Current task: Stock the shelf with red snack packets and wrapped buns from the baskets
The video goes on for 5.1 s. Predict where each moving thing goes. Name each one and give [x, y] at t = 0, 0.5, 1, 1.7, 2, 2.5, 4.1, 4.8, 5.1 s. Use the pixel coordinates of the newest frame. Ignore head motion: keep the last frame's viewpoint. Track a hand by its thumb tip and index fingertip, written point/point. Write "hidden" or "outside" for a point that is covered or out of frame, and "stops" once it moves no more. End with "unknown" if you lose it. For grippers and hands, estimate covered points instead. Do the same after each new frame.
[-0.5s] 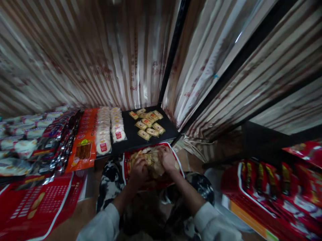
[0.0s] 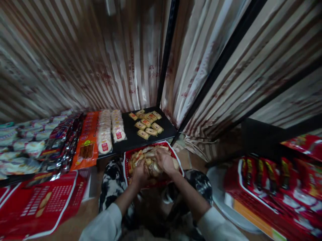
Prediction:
round white wrapped bun with red label: [153, 166] [144, 161] [135, 155] [119, 140] [119, 138] stops
right hand: [157, 153]/[155, 156] [151, 154]/[150, 154] [137, 155]/[139, 156] [122, 140]/[122, 139] [123, 139]/[124, 137] [117, 135]/[115, 130] [120, 118]/[121, 116] [160, 152]/[160, 149] unknown

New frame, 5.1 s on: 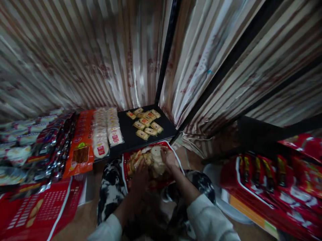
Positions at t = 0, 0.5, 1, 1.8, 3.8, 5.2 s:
round white wrapped bun with red label: hidden [153, 158] [145, 164] [132, 170] [115, 141] [115, 141]
left hand: [145, 173]/[149, 165] [156, 174]/[150, 161] [140, 169]/[143, 163] [126, 160]/[129, 165] [111, 147]/[119, 147] unknown

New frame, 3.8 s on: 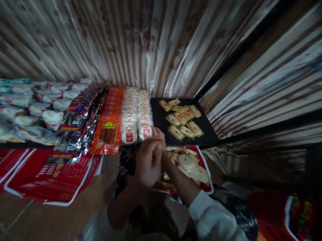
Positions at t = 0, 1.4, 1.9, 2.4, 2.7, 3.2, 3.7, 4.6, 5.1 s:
round white wrapped bun with red label: hidden hidden [178, 154] [182, 157] [181, 161] [158, 164] [151, 161] [148, 135] [148, 135]

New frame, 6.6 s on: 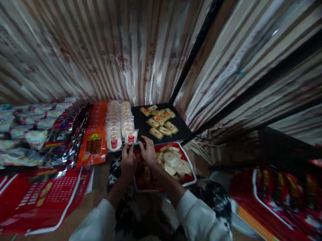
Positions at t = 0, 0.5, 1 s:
left hand: [133, 154]/[134, 145] [150, 170]/[153, 167] [153, 175]/[157, 171]
right hand: [140, 142]/[141, 137] [171, 164]/[169, 160] [180, 161]/[176, 159]

